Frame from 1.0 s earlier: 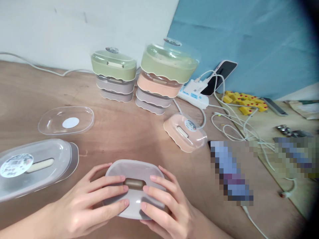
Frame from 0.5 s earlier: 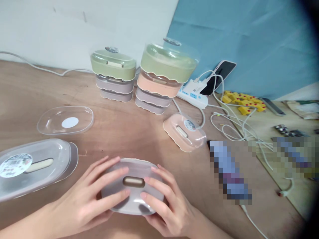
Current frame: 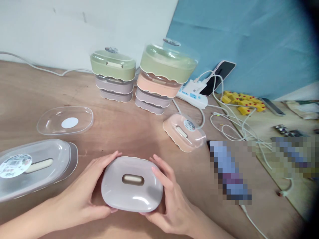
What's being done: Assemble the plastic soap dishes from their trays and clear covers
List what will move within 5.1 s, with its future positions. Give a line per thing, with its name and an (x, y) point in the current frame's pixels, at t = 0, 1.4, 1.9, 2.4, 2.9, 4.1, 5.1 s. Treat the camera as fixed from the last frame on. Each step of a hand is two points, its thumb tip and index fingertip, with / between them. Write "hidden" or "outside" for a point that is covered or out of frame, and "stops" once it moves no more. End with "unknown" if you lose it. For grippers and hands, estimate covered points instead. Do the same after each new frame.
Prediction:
gray-lilac soap dish tray with roller slot: (132, 185) (131, 191) (130, 194) (130, 191) (131, 190) (138, 181) (137, 182)
clear oval cover with round sticker: (65, 121) (65, 121) (65, 121) (65, 121) (65, 121) hidden (137, 179)
left hand: (114, 199)/(117, 154) (109, 208)/(122, 163) (110, 213)/(121, 166) (113, 207)/(124, 165) (111, 207)/(124, 165) unknown
right hand: (145, 204)/(152, 167) (142, 225)/(154, 160) (142, 228)/(150, 166) (143, 215)/(148, 166) (143, 219)/(147, 166) (144, 215)/(169, 156) (157, 204)/(170, 160)

